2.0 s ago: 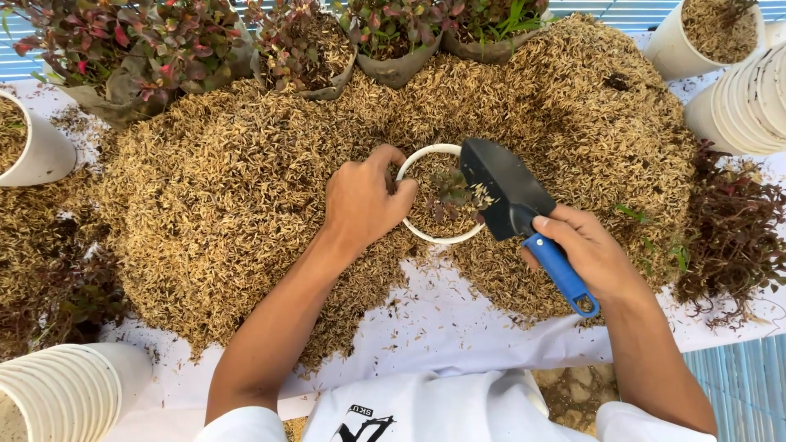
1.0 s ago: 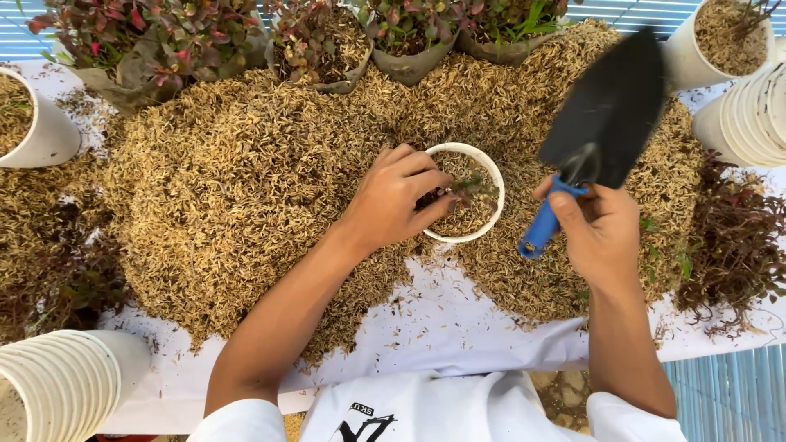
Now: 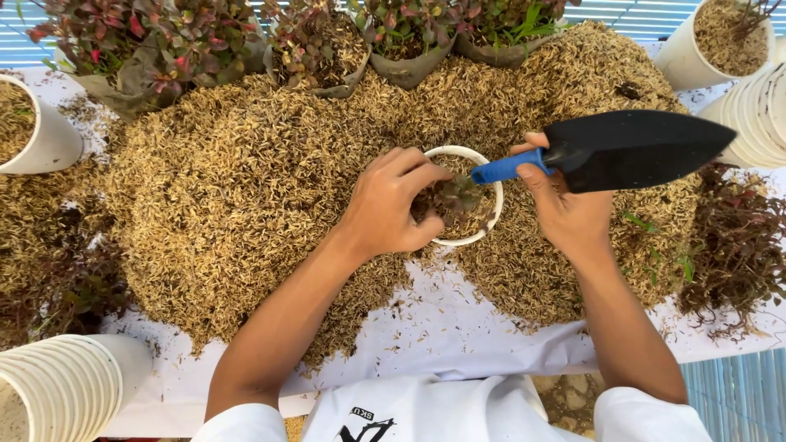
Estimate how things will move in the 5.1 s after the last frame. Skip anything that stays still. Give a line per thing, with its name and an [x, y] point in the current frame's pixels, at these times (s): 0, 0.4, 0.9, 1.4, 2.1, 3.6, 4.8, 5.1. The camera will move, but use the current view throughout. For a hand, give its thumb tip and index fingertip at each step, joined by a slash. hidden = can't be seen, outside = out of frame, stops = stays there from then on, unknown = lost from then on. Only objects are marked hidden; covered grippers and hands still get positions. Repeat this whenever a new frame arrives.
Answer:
black garden trowel with blue handle: [592, 157] [570, 137] [504, 131] [490, 102] [545, 90] [516, 236] [545, 205] [545, 218]
left hand: [442, 207]/[448, 186] [407, 171]/[421, 161] [412, 167]/[424, 156] [408, 165]/[423, 155] [408, 167]/[425, 157] [411, 172]/[424, 163] [414, 170]/[426, 159] [411, 182]/[422, 157]
right hand: [520, 165]/[529, 136] [490, 146]/[499, 116] [444, 166]/[444, 145] [444, 141]/[440, 130] [483, 113]/[480, 100] [518, 257]/[501, 260] [557, 226]/[529, 233] [567, 245]/[541, 257]

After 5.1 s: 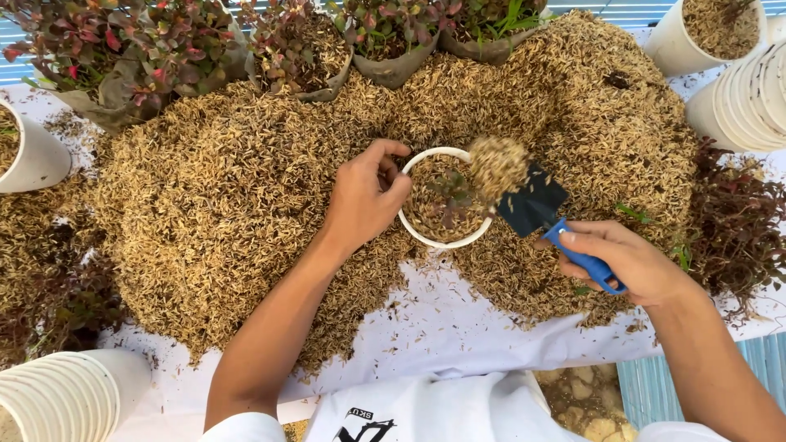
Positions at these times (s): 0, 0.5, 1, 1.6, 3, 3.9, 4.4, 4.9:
black garden trowel with blue handle: [538, 212] [528, 216] [520, 204] [517, 196] [519, 183] [510, 173] [572, 109] [575, 115]
left hand: [400, 182]/[410, 156] [412, 168]/[419, 158] [407, 186]/[414, 158] [407, 192]/[413, 170] [410, 192]/[414, 151] [404, 178]/[427, 154] [408, 187]/[415, 168] [408, 189]/[416, 169]
right hand: [561, 239]/[536, 251] [548, 238]/[557, 269] [543, 226]/[535, 250] [539, 218]/[528, 238] [542, 209]/[546, 235] [537, 198]/[544, 226] [534, 164]/[524, 138] [503, 148]/[503, 132]

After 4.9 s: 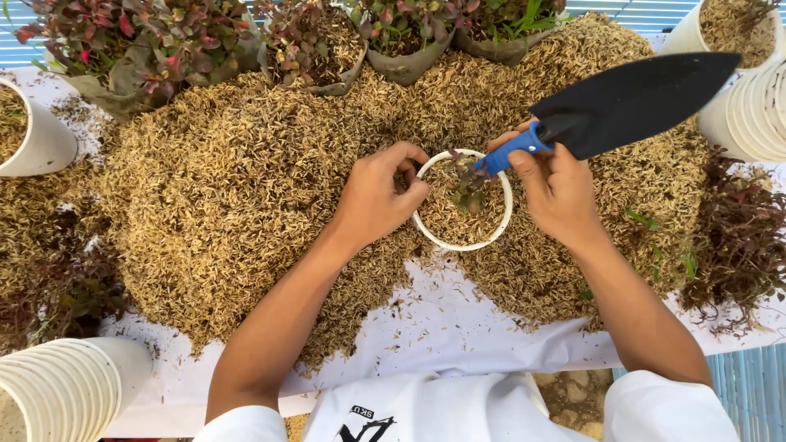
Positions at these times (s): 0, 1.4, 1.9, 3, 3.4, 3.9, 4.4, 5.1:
black garden trowel with blue handle: [592, 119] [574, 239] [514, 240] [608, 225] [622, 193] [596, 75] [531, 83] [594, 123]
left hand: [419, 188]/[427, 168] [411, 182]/[426, 163] [410, 183]/[427, 166] [417, 188]/[432, 165] [420, 180]/[430, 153] [418, 187]/[424, 156] [421, 187]/[425, 151] [420, 190]/[429, 164]
right hand: [516, 150]/[517, 134] [491, 233]/[498, 208] [452, 228]/[460, 199] [523, 221]/[535, 203] [534, 201]/[541, 184] [512, 111]/[509, 101] [481, 129]/[481, 119] [517, 146]/[523, 127]

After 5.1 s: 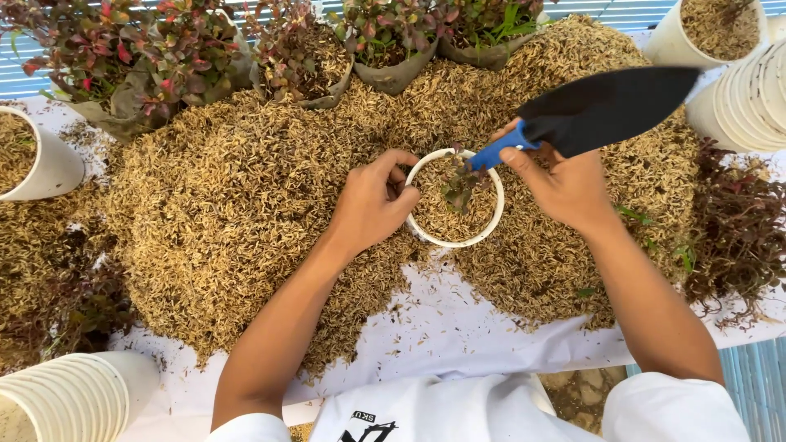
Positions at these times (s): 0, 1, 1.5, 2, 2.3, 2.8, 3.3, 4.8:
black garden trowel with blue handle: [575, 122] [513, 240] [506, 192] [536, 204] [533, 215] [522, 209] [522, 202] [513, 188]
left hand: [410, 194]/[419, 169] [404, 193]/[414, 170] [405, 194]/[415, 170] [402, 184]/[416, 162] [399, 182]/[409, 164] [404, 172]/[414, 161] [398, 184]/[407, 158] [399, 179]/[410, 149]
right hand: [502, 147]/[507, 128] [524, 249]/[505, 259] [508, 195]/[493, 198] [548, 215]/[525, 217] [548, 227]/[538, 238] [538, 224]/[535, 235] [535, 216]/[528, 224] [527, 202]/[522, 215]

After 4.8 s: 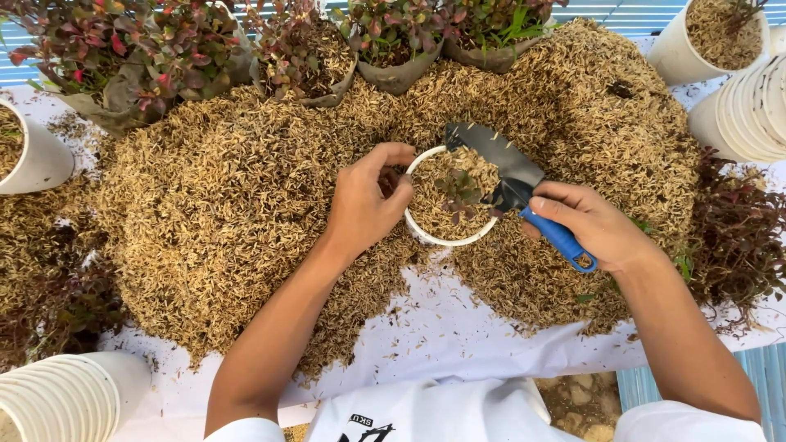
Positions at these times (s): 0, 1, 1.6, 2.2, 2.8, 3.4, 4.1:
black garden trowel with blue handle: [517, 193] [517, 187] [509, 180] [511, 170] [585, 144] [508, 197] [532, 219]
left hand: [403, 182]/[415, 151] [412, 195]/[420, 163] [417, 190]/[425, 168] [412, 184]/[423, 167] stops
right hand: [531, 208]/[525, 220] [530, 205]/[523, 215] [521, 193]/[510, 210] [524, 185]/[515, 197] [539, 195]/[531, 189] [442, 217]/[449, 184] [453, 232]/[481, 199]

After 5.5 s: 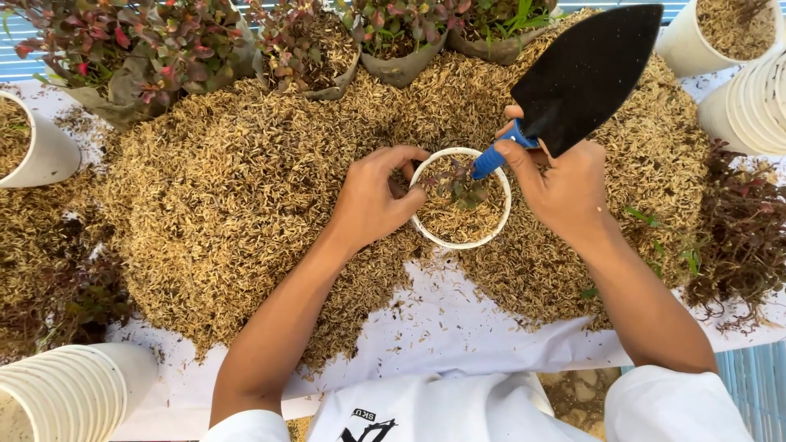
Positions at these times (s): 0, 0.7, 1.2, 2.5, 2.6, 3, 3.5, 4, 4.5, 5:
black garden trowel with blue handle: [558, 104] [488, 89] [463, 117] [605, 191] [605, 185] [611, 187] [613, 242] [578, 253] [519, 258] [554, 233]
right hand: [505, 142]/[513, 117] [444, 123]/[461, 126] [431, 155]/[438, 154] [520, 198]/[537, 170] [519, 193]/[536, 163] [531, 195]/[554, 162] [516, 233]/[539, 204] [481, 249]/[501, 215] [452, 247]/[458, 212] [473, 236]/[472, 205]

